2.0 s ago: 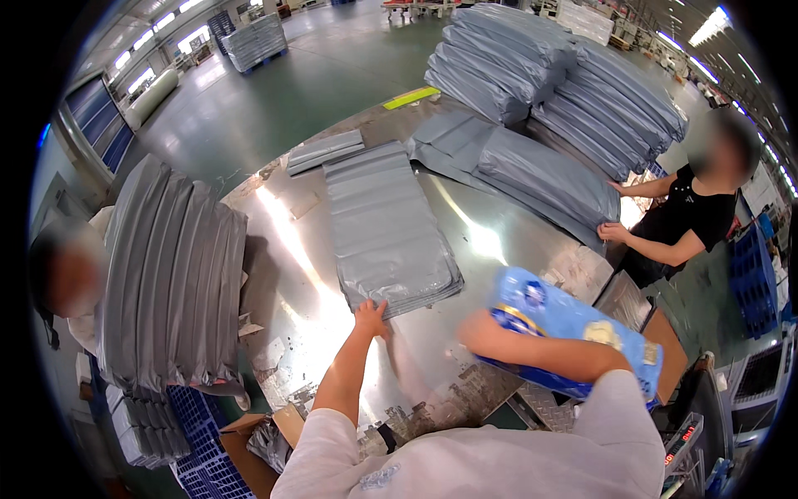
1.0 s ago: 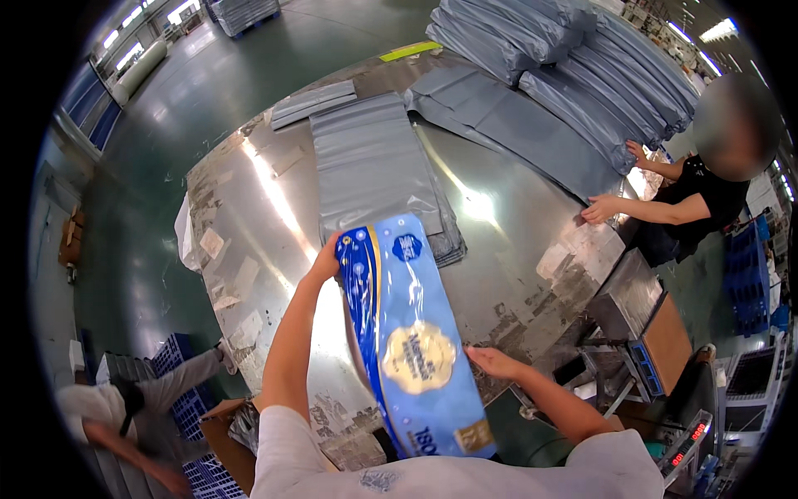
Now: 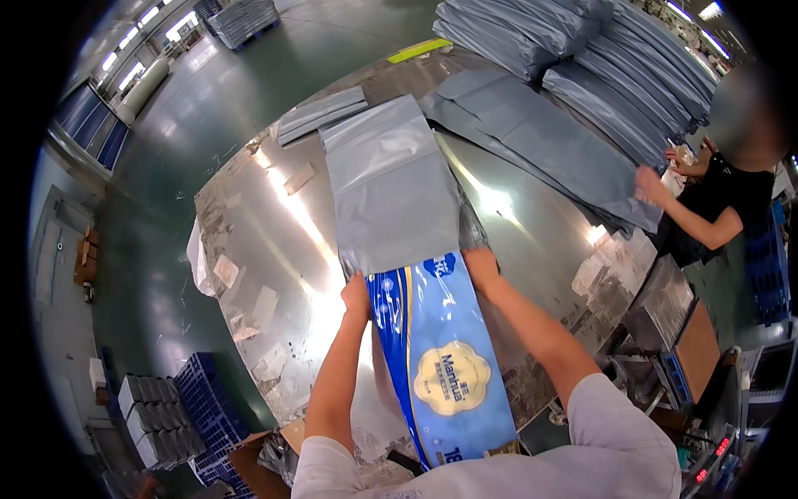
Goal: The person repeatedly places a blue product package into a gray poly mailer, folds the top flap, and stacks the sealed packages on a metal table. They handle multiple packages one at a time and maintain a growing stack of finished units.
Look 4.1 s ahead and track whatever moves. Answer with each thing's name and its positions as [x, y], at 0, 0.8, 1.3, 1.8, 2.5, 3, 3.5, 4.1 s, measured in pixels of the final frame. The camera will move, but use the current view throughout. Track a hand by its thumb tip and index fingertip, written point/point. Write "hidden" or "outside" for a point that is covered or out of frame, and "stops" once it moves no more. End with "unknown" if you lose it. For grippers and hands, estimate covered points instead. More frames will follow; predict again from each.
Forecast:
gray poly mailer: [393, 193] [429, 316] [433, 318] [432, 312] [427, 315] [415, 265] [417, 261] [311, 324]
left hand: [367, 282]/[363, 281] [419, 425]/[409, 421] [464, 422]/[460, 415] [418, 437]/[413, 433] [385, 427]/[407, 410] [387, 381]/[391, 382] [393, 349]/[400, 340] [307, 426]/[316, 410]
right hand: [466, 262]/[467, 261] [508, 399]/[513, 393] [507, 399]/[510, 403] [511, 393]/[510, 397] [519, 383]/[494, 387] [511, 349]/[509, 349] [485, 319]/[473, 320] [367, 375]/[369, 354]

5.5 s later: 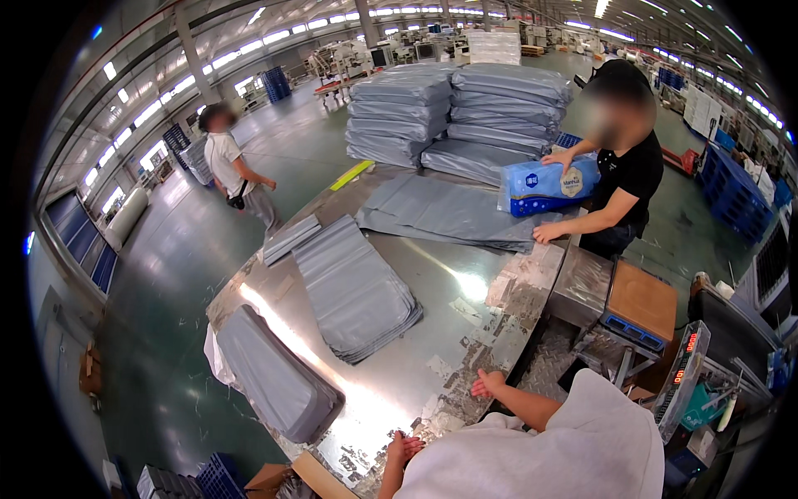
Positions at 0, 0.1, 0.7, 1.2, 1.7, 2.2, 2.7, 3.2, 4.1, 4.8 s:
left hand: [396, 431]/[418, 439] [395, 431]/[418, 439] [398, 430]/[420, 438] [402, 427]/[424, 434] [405, 424]/[425, 430] outside outside outside outside outside
right hand: [479, 369]/[473, 385] [479, 369]/[474, 385] [482, 367]/[476, 383] [487, 359]/[483, 377] [490, 351]/[486, 367] [489, 354]/[486, 372] [491, 356]/[486, 372] [490, 357]/[486, 374] [486, 363]/[480, 381] [486, 362]/[481, 379]

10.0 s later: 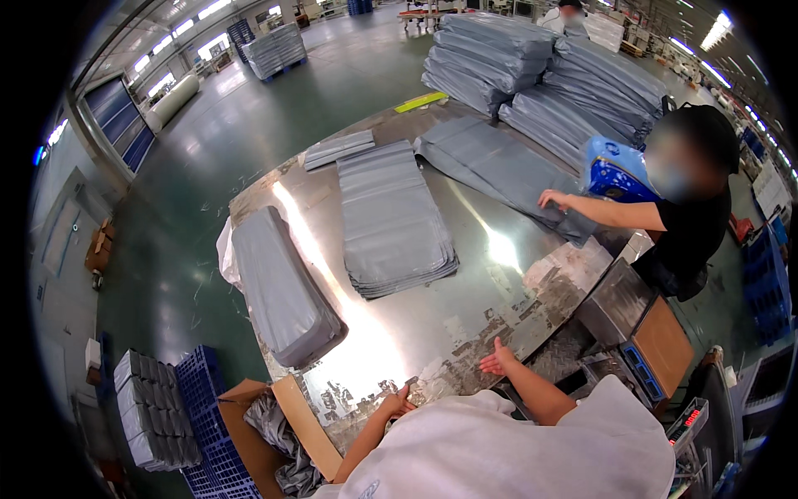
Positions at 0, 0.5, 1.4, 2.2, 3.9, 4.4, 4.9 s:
blue tissue package: hidden hidden hidden [722, 431] [685, 353] [657, 330] [547, 309]
right hand: [497, 337]/[481, 363] [499, 336]/[482, 363] [500, 336]/[483, 363] [497, 336]/[481, 363] [633, 314]/[631, 325] [602, 293]/[593, 300] [440, 316]/[441, 321]

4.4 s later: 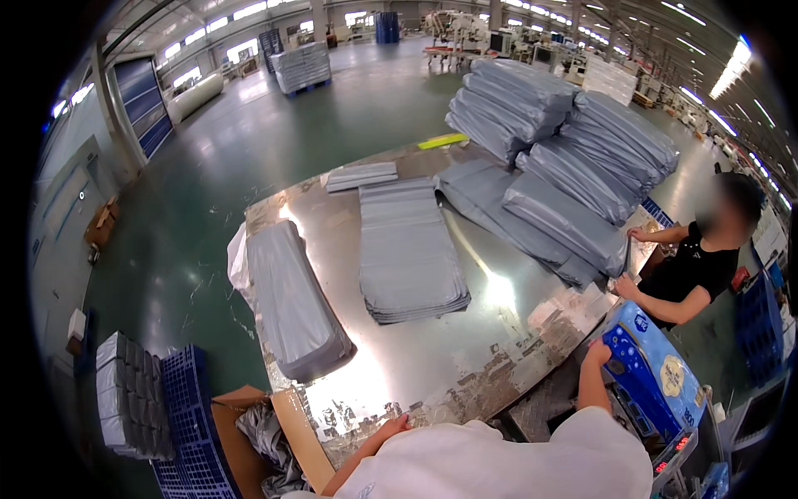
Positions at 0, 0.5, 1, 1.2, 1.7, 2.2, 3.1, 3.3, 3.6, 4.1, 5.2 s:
blue tissue package: [651, 369] [551, 346] [441, 318] [431, 327] [419, 380] [419, 380] [419, 380] [419, 380] [419, 380] hidden hidden
gray poly mailer: [409, 249] [409, 249] [409, 249] [409, 249] [409, 249] [406, 233] [406, 278] [412, 333] [423, 332] [413, 315] [417, 316]
left hand: [407, 416]/[411, 430] [410, 415]/[417, 431] [402, 415]/[410, 418] [408, 383]/[412, 380] [374, 416]/[383, 421] [373, 290]/[373, 284] [372, 349]/[368, 348] [388, 432]/[386, 428] [392, 437]/[396, 433] [399, 436]/[391, 441] [366, 436]/[364, 434]
right hand: [600, 336]/[592, 342] [453, 346]/[453, 351] [504, 309]/[514, 310] [485, 356]/[496, 353] [486, 387]/[487, 399] [442, 279]/[441, 278] [455, 344]/[458, 347] [474, 431]/[476, 428] [479, 433]/[479, 428] [468, 412]/[474, 417] [469, 413]/[464, 417]

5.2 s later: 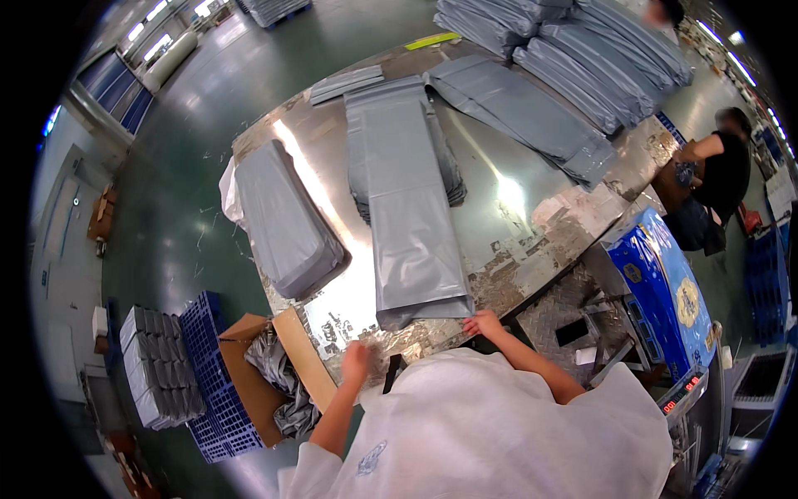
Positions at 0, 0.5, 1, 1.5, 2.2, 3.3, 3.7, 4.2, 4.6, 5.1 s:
gray poly mailer: [409, 215] [405, 211] [408, 199] [412, 184] [270, 188] [269, 195] stops
blue tissue package: [663, 293] [663, 293] [663, 293] [663, 293] [663, 293] [658, 270] [538, 226] [476, 222] [424, 264] [416, 261]
left hand: [366, 349]/[364, 347] [318, 345]/[314, 341] [376, 307]/[383, 294] [382, 250]/[386, 251] [261, 270]/[264, 260] [358, 316]/[357, 309] [423, 296]/[425, 292] [431, 262]/[430, 256] [377, 307]/[395, 315] [360, 192]/[362, 184]
right hand: [471, 318]/[466, 323] [493, 291]/[483, 271] [482, 287]/[473, 278] [463, 234]/[460, 235] [322, 223]/[325, 208] [607, 238]/[609, 237] [451, 222]/[457, 219] [501, 198]/[504, 193] [463, 269]/[459, 268] [434, 175]/[435, 174]

